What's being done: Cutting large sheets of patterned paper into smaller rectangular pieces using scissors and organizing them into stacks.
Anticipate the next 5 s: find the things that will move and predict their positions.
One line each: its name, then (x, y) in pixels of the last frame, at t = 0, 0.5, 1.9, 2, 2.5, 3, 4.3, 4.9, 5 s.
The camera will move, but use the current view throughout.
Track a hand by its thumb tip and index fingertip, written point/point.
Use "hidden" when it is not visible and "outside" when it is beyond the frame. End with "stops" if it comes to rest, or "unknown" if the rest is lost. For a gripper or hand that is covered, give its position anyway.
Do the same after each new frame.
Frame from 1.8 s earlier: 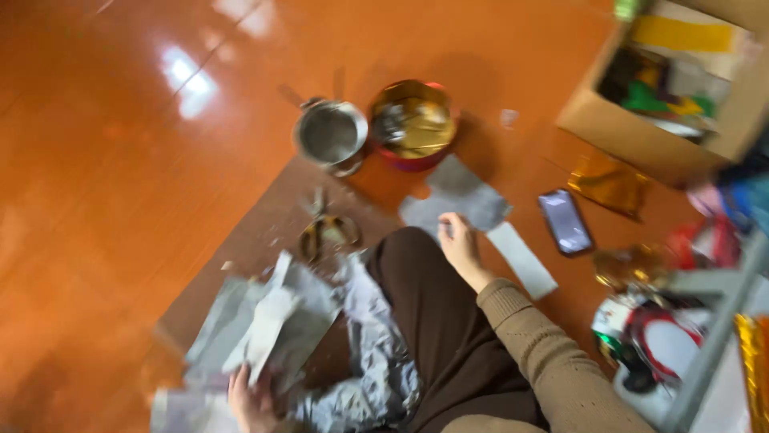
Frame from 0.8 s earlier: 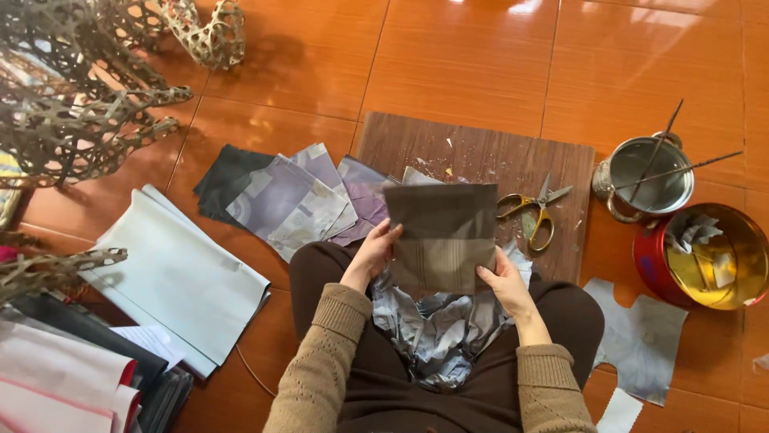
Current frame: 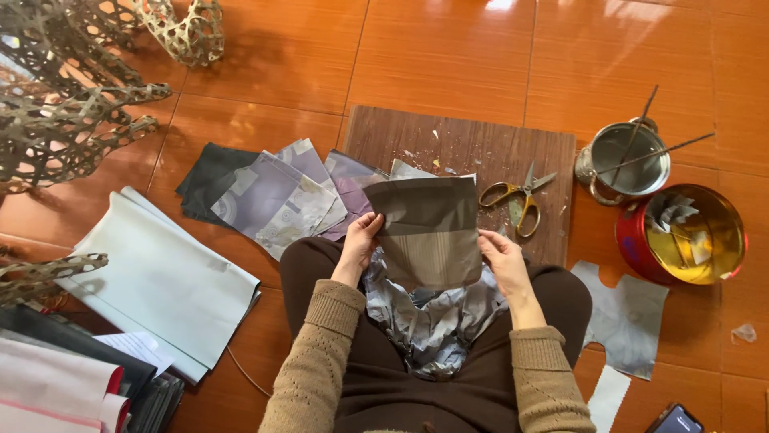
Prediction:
grey-brown plaid paper sheet: (427, 231) (451, 260) (454, 282) (450, 281) (444, 277) (454, 262) (437, 251) (438, 227) (443, 229)
left hand: (383, 215)/(386, 214) (435, 260)/(432, 236) (435, 269)/(435, 258) (434, 269)/(435, 254) (445, 286)/(440, 272) (413, 275)/(405, 270) (344, 214)/(342, 214) (331, 199)/(328, 195) (334, 201)/(328, 193)
right hand: (476, 237)/(475, 229) (449, 258)/(454, 260) (445, 290)/(449, 270) (440, 305)/(449, 275) (446, 283)/(445, 282) (499, 257)/(496, 260) (559, 208)/(556, 208) (566, 176)/(564, 179) (569, 179)/(569, 181)

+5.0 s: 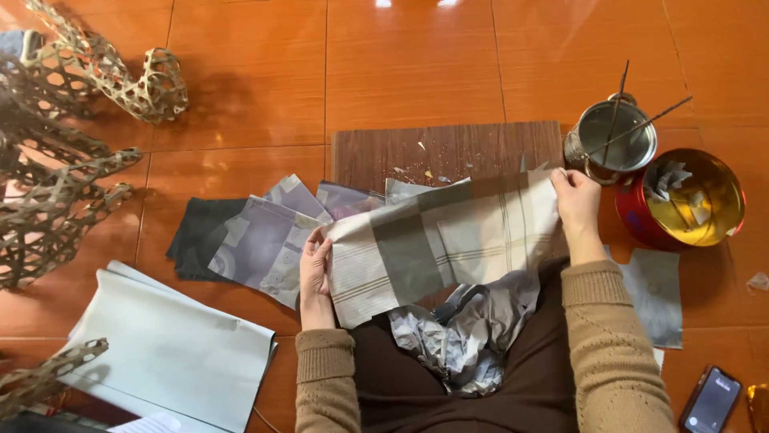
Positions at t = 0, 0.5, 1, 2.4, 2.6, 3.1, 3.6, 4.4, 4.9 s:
grey-brown plaid paper sheet: (442, 244) (431, 203) (384, 219) (83, 332) (170, 333) (207, 323) (170, 347) (193, 342) (193, 342)
creased grey patterned paper: (408, 189) (408, 189) (408, 189) (408, 189) (408, 189) (408, 189) (408, 189) (427, 222) (449, 206)
left hand: (327, 237)/(319, 229) (298, 243)/(326, 225) (326, 241)/(325, 228) (21, 389)/outside (176, 380)/(159, 374) (190, 352)/(173, 341) (211, 315)/(192, 305) (379, 248)/(372, 224) (363, 230)/(356, 201)
right hand: (556, 172)/(556, 174) (524, 232)/(518, 220) (428, 293)/(424, 257) (391, 319)/(382, 306) (396, 318)/(387, 306) (398, 313)/(390, 302) (390, 316)/(381, 307) (413, 246)/(411, 226) (436, 234)/(432, 217)

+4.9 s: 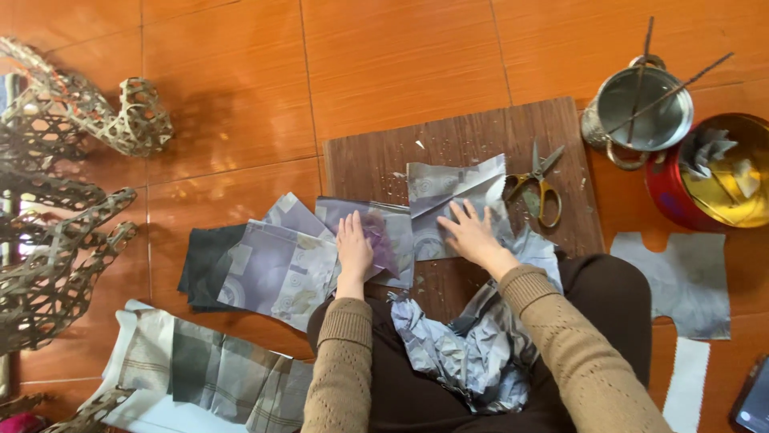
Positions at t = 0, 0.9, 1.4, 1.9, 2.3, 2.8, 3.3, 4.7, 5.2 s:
pinkish-purple paper piece: (374, 244) (366, 274) (364, 270) (368, 254) (375, 236) (405, 265) (411, 274) (438, 269) (552, 271)
gold-handled scissors: (535, 186) (535, 186) (535, 186) (535, 186) (590, 190) (593, 197) stops
purple-grey patterned paper piece: (382, 229) (358, 206) (446, 197) (458, 200) stops
left hand: (369, 243)/(356, 213) (349, 259)/(348, 252) (348, 267)/(347, 257) (347, 252)/(340, 240) (354, 230)/(343, 227) (373, 249)/(360, 242) (343, 244)/(347, 248) (437, 280)/(443, 268) (457, 307)/(461, 285)
right hand: (446, 239)/(440, 221) (396, 194)/(397, 190) (484, 200)/(492, 191) (502, 209)/(509, 193) (545, 206)/(562, 188) (433, 263)/(431, 257) (444, 267)/(439, 272) (439, 272)/(437, 263) (555, 264)/(544, 265)

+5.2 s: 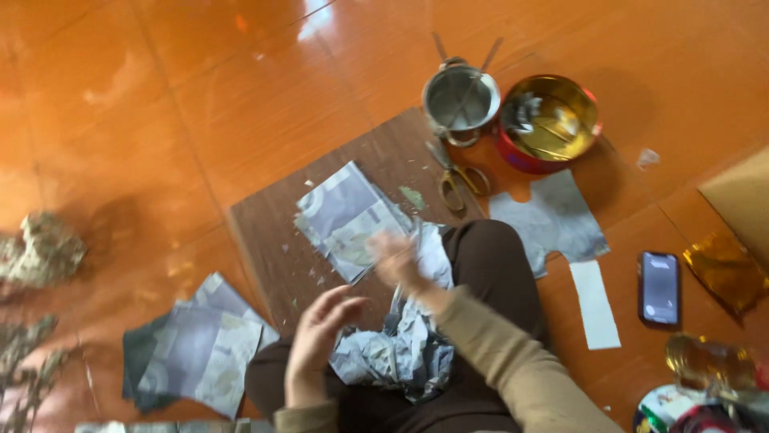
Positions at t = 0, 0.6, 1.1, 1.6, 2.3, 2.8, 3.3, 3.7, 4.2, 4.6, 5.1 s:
pinkish-purple paper piece: (382, 249) hidden hidden hidden hidden hidden hidden (557, 103) stops
stack of purple-grey patterned sheets: (201, 357) (201, 357) (203, 364) (205, 362) (207, 353) (208, 353) (170, 326) (331, 263) (354, 258) (353, 258) (329, 245)
left hand: (336, 308)/(343, 289) (247, 319)/(248, 315) (248, 323)/(229, 326) (235, 325)/(228, 320) (248, 320)/(245, 321) (247, 323)/(245, 327) (218, 316)/(225, 319) (367, 279)/(367, 271) (328, 272)/(313, 273) (331, 267)/(316, 266) (324, 274)/(318, 266)
right hand: (382, 243)/(376, 246) (446, 173)/(443, 163) (411, 224)/(410, 222) (411, 225)/(409, 223) (404, 233)/(402, 227) (403, 236)/(402, 230) (380, 239)/(374, 232) (361, 251)/(369, 244) (384, 261)/(394, 240) (387, 273)/(391, 271) (371, 247)/(368, 239)

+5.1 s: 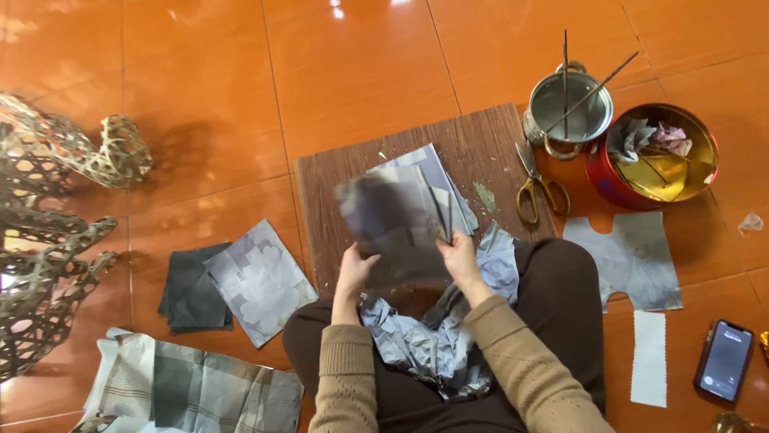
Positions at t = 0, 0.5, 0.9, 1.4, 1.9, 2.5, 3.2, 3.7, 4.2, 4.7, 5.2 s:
gold-handled scissors: (538, 188) (538, 188) (538, 188) (538, 188) (538, 188) (538, 188) (538, 188) (538, 188) (528, 187) (500, 312) (492, 358)
stack of purple-grey patterned sheets: (396, 229) (401, 242) (404, 253) (426, 268) (420, 304) (408, 351) (448, 388) (415, 306) (380, 270) (396, 255) (429, 306)
left hand: (381, 256)/(376, 246) (383, 255)/(378, 244) (381, 252)/(384, 246) (403, 269)/(428, 251) (359, 318)/(354, 304) (348, 374)/(345, 362) outside/(386, 397) (404, 328)/(398, 324) (381, 291)/(378, 288) (396, 285)/(390, 285) (401, 341)/(393, 345)
right hand: (435, 242)/(434, 233) (433, 242)/(433, 224) (440, 239)/(438, 234) (464, 281)/(451, 251) (482, 296)/(472, 289) (460, 325)/(457, 330) (479, 321)/(467, 327) (469, 228)/(459, 223) (526, 208)/(546, 182) (496, 329)/(479, 306) (479, 391)/(470, 355)

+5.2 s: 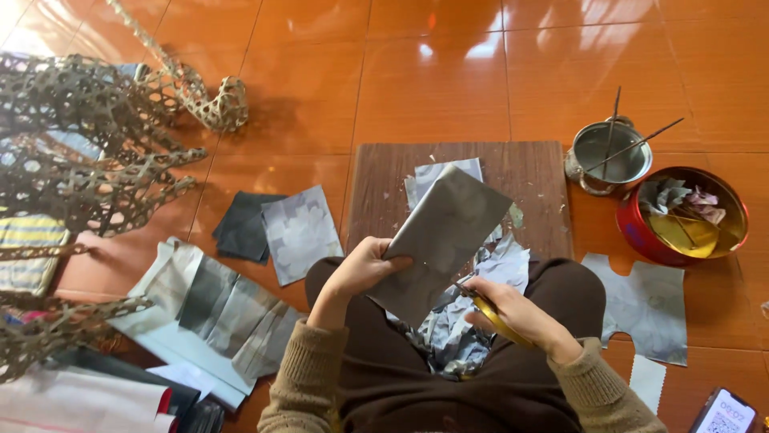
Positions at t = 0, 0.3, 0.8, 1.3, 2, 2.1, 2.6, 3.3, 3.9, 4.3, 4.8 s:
grey-brown plaid paper sheet: (219, 309) (219, 309) (219, 309) (219, 309) (219, 309) (219, 309) (219, 309) (219, 309) (219, 309) (219, 309) (205, 318)
gold-handled scissors: (481, 306) (481, 303) (479, 289) (460, 229) (576, 255) (607, 244) (643, 243) (577, 224) (529, 209) stops
stack of purple-grey patterned sheets: (440, 244) (443, 239) (454, 243) (458, 238) (647, 227) (681, 219) (717, 214) (497, 211) (627, 319) (634, 307) hidden
left hand: (410, 265)/(403, 268) (418, 263)/(410, 265) (442, 262)/(436, 263) (440, 234)/(431, 234) (614, 209)/(597, 212) (651, 204)/(632, 205) (714, 198)/(688, 200) (493, 226)/(496, 218) (500, 273)/(511, 256) (393, 257)/(398, 250) (284, 272)/(266, 278)
right hand: (463, 320)/(463, 295) (468, 307)/(463, 297) (464, 253)/(447, 257) (453, 238)/(446, 240) (585, 239)/(586, 240) (617, 221)/(620, 222) (653, 223)/(659, 221) (561, 230)/(568, 218) (673, 312)/(673, 305) (693, 297)/(705, 286) (442, 321)/(433, 305)

